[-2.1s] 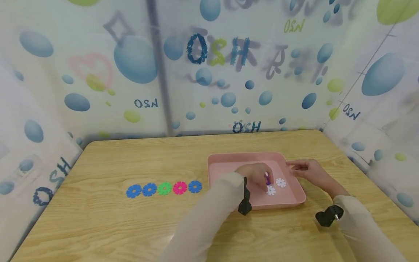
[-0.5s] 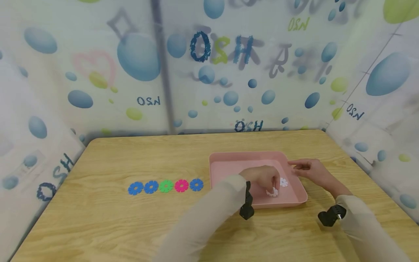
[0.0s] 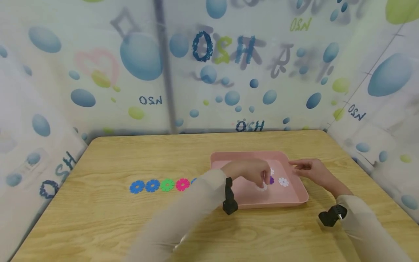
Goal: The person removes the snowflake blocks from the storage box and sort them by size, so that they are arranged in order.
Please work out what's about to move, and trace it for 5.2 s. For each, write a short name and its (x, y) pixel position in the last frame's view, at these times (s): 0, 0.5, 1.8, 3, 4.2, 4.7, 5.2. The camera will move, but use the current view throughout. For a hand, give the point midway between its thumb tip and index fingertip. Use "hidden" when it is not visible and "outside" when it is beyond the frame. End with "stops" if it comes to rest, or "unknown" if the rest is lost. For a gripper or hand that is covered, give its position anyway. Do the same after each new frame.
white snowflake block: (263, 186) (231, 180) (126, 185) (123, 188) stops
left hand: (261, 187) (230, 178) (124, 183) (120, 186) (166, 167) (210, 163) (241, 172)

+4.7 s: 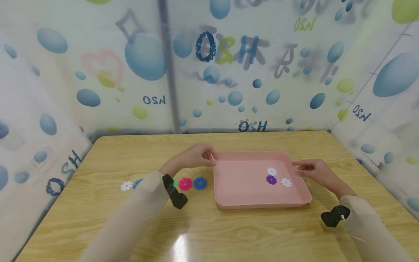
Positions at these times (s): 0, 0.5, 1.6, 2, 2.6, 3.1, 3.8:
purple snowflake block: (271, 180) (271, 180) (271, 180) (271, 180) (271, 180) (271, 177) (240, 162)
left hand: (212, 162) (243, 172) (266, 181) (266, 178) (266, 175) (265, 178) (236, 160)

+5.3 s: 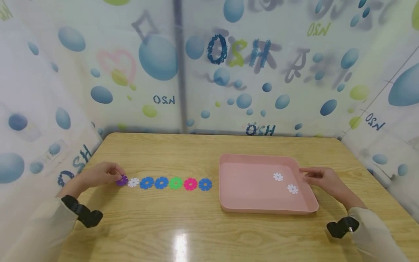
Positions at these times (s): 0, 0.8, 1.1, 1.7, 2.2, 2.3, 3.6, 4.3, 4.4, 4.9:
left hand: (119, 177) (118, 178) (118, 178) (118, 178) (134, 166) (143, 164) (253, 165) (272, 172) (275, 173) (274, 176)

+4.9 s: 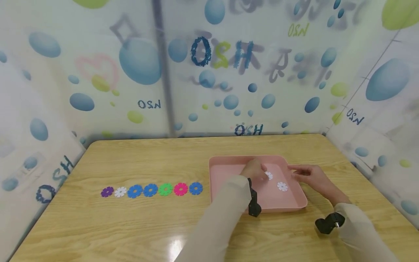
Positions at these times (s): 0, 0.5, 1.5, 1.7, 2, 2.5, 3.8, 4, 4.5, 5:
white snowflake block: (268, 175) (269, 175) (266, 177) (265, 176) (258, 172) (245, 168) (147, 165) (132, 169) (100, 182) (93, 190)
left hand: (264, 175) (265, 177) (263, 176) (263, 173) (256, 170) (243, 165) (144, 163) (129, 167) (96, 180) (88, 187)

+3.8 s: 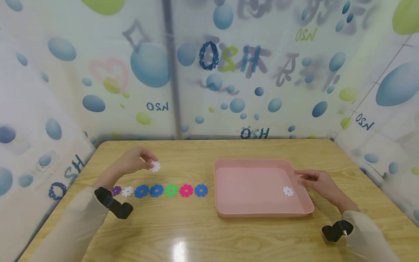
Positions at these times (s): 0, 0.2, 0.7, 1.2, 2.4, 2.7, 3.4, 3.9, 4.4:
white snowflake block: (155, 166) (140, 169) (109, 181) (102, 189) stops
left hand: (151, 164) (137, 167) (105, 179) (97, 186) (97, 183) (116, 170) (203, 173) (242, 182) (268, 188)

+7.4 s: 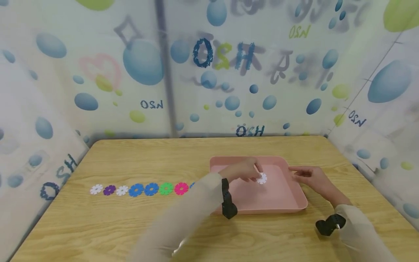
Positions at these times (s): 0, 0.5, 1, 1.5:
white snowflake block: (262, 178) (230, 171) (180, 172) hidden
left hand: (258, 175) (225, 168) (176, 168) unknown

